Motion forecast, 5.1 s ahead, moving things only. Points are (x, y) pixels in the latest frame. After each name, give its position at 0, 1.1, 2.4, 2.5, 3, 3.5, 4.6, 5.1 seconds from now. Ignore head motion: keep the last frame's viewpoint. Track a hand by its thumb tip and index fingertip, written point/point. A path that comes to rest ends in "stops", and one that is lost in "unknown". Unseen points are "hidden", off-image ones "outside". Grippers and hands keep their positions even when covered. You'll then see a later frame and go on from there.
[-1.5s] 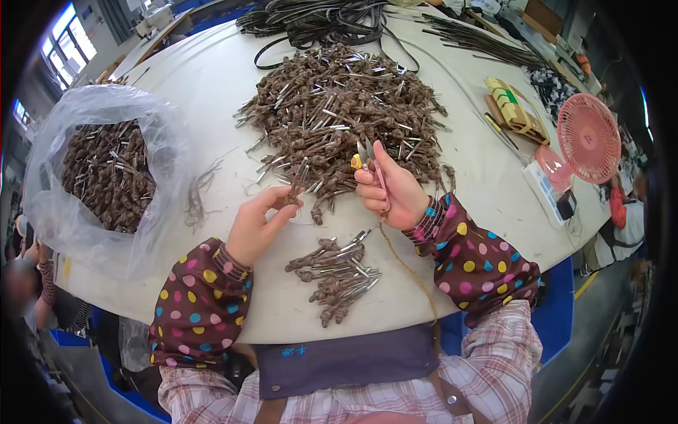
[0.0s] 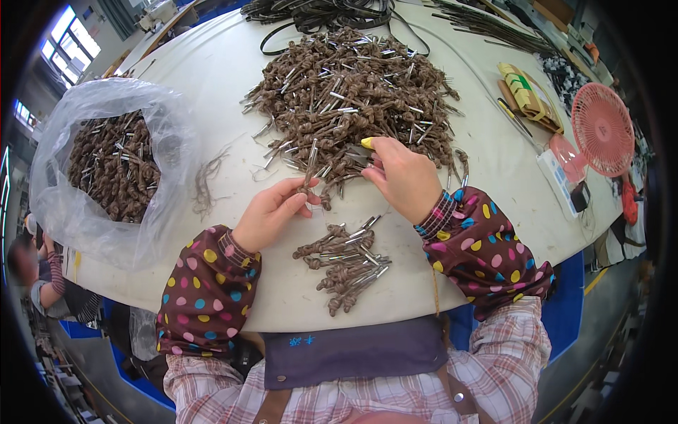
thread snips on a string: (366, 158) (361, 171) (357, 170) (357, 170) (354, 171) (350, 177) (338, 201) (347, 207)
knotted brown cord with metal tips: (307, 182) (328, 197) (328, 199) (328, 199) (327, 209) (326, 203) (308, 197) (311, 201)
left hand: (304, 196)/(317, 182) (324, 216)/(329, 194) (315, 206)/(321, 200) (315, 205)/(320, 201) (317, 203)/(324, 204) (319, 211)/(321, 206) (305, 196)/(310, 195) (312, 203)/(312, 202)
right hand: (368, 172)/(371, 144) (336, 178)/(356, 183) (334, 182)/(344, 180) (335, 181)/(344, 179) (334, 184)/(339, 185) (331, 187)/(344, 182) (331, 210)/(346, 198) (331, 215)/(349, 202)

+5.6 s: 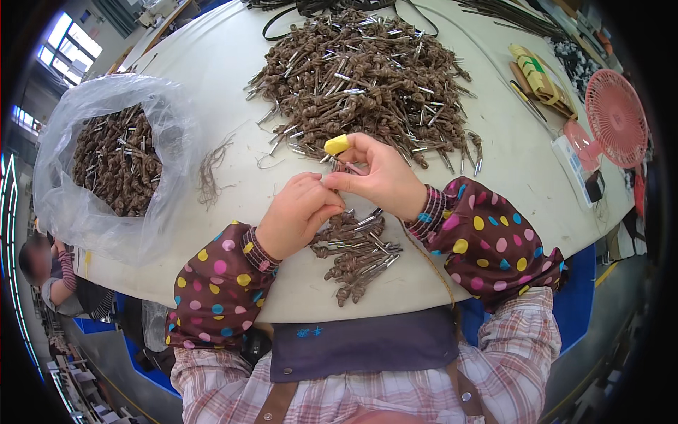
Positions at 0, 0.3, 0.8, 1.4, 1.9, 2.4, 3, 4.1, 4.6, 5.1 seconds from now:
thread snips on a string: (347, 166) (366, 137) (366, 143) (360, 148) (364, 144) (364, 152) (352, 186) (357, 190) (370, 141) (373, 141)
knotted brown cord with metal tips: (336, 176) (344, 180) (343, 189) (346, 196) (346, 192) (334, 188) (323, 181) (328, 184) (336, 182) (352, 185)
left hand: (335, 202)/(336, 199) (293, 171)/(294, 162) (325, 204)/(334, 183) (327, 197)/(343, 181) (326, 203)/(329, 197) (324, 191)/(329, 190) (315, 182)/(315, 178) (320, 184)/(321, 182) (318, 180)/(323, 175) (329, 205)/(334, 192)
right hand: (330, 179)/(331, 153) (348, 158)/(346, 140) (347, 162)/(344, 142) (348, 167)/(339, 143) (352, 165)/(343, 141) (353, 162)/(356, 120) (343, 195)/(357, 181) (343, 197)/(355, 183) (349, 161)/(346, 143) (355, 156)/(354, 147)

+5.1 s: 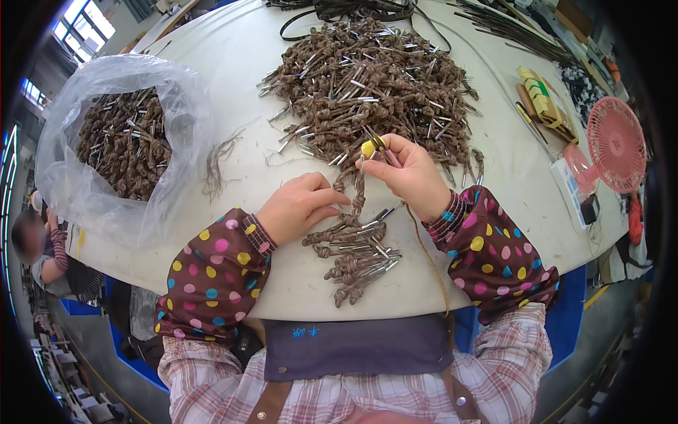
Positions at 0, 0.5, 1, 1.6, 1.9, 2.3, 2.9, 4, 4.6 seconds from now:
thread snips on a string: (382, 149) (365, 187) (380, 173) (369, 164) (360, 167) (359, 173) (364, 167) (349, 173) (363, 169)
knotted brown cord with metal tips: (359, 190) (358, 223) hidden hidden hidden hidden hidden hidden hidden
left hand: (333, 208)/(339, 196) (267, 166)/(261, 160) (330, 184)/(320, 182) (313, 169)/(322, 156) (320, 168)/(318, 164) (321, 168)/(318, 164) (316, 164)/(316, 161) (329, 177)/(332, 172) (319, 168)/(319, 161)
right hand: (364, 162)/(364, 153) (352, 197)/(350, 184) (362, 182)/(360, 155) (354, 176)/(352, 166) (350, 179)/(346, 172) (350, 183)/(366, 164) (357, 175)/(367, 157) (344, 188)/(349, 192) (349, 176)/(351, 169)

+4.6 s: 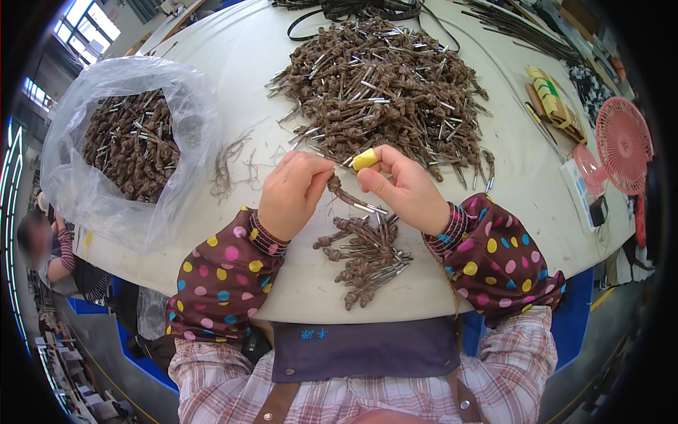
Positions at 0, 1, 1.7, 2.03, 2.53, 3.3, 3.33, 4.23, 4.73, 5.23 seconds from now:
thread snips on a string: (371, 172) (358, 182) (377, 173) (363, 177) (382, 165) (375, 165) (376, 166) (364, 188) (365, 193) (369, 169)
knotted brown cord with metal tips: (343, 194) (334, 204) (354, 171) (346, 180) (356, 186) (361, 203) (361, 203) (326, 179) (329, 187) (350, 198)
left hand: (326, 171)/(326, 164) (320, 173)/(323, 170) (285, 153)/(295, 125) (329, 187)/(344, 161) (344, 197)/(354, 178) (349, 205)/(349, 201) (349, 206)/(349, 202) (323, 178)/(325, 174) (327, 181)/(328, 179) (348, 200)/(349, 203)
right hand: (356, 180)/(358, 172) (356, 188)/(361, 183) (365, 187)/(365, 183) (365, 190)/(364, 186) (359, 176)/(365, 169) (357, 179)/(361, 181) (357, 180)/(361, 182) (354, 191)/(370, 189) (353, 201)/(368, 190) (348, 184)/(348, 158)

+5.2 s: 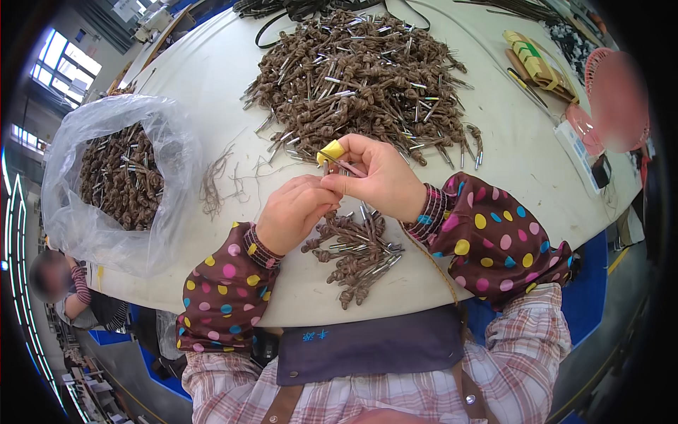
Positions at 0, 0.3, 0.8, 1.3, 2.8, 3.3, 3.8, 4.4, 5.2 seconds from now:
thread snips on a string: (343, 165) (359, 134) (354, 148) (356, 161) (366, 136) (363, 135) (352, 141) (341, 184) (350, 171)
knotted brown cord with metal tips: (329, 197) (343, 180) (336, 186) (337, 183) (344, 172) (344, 177) (329, 186) (316, 179) (317, 186)
left hand: (329, 200)/(330, 202) (281, 157)/(281, 149) (327, 188)/(340, 183) (324, 183)/(320, 178) (328, 194)/(327, 158) (322, 192)/(323, 186) (320, 188)/(324, 187) (308, 177)/(308, 173) (303, 169)/(310, 173)
right hand: (324, 184)/(322, 158) (343, 149)/(342, 135) (338, 164)/(334, 139) (340, 172)/(341, 142) (346, 149)/(350, 125) (350, 148)/(347, 130) (347, 145)/(344, 122) (335, 192)/(347, 175) (345, 182)/(340, 158)

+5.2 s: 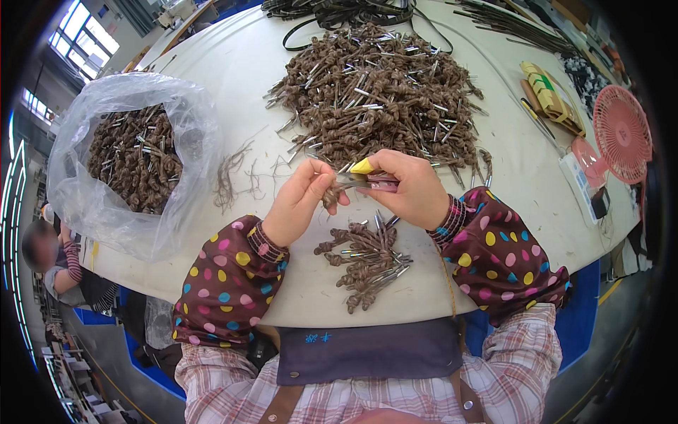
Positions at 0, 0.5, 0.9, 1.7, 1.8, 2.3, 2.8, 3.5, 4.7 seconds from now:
thread snips on a string: (370, 181) (380, 168) (378, 216) (380, 173) (381, 170) (375, 175) (372, 183) (379, 175) (369, 172)
knotted brown cord with metal tips: (336, 192) (355, 174) (348, 231) hidden hidden hidden hidden hidden hidden
knotted brown cord with metal tips: hidden hidden (328, 169) (320, 193) (321, 187) (345, 166) (344, 177) (348, 171) (342, 176)
left hand: (325, 173)/(330, 178) (331, 190)/(331, 174) (330, 178)/(326, 167) (322, 191)/(328, 172) (321, 184)/(331, 160) (330, 177)/(320, 147) (335, 185)/(338, 162) (334, 181)/(330, 176) (323, 174)/(323, 171)
right hand: (364, 191)/(361, 167) (369, 176)/(368, 170) (367, 224)/(361, 205) (368, 179)/(365, 166) (365, 179)/(365, 164) (358, 184)/(359, 176) (358, 192)/(367, 184) (360, 178)/(366, 171) (358, 182)/(357, 181)

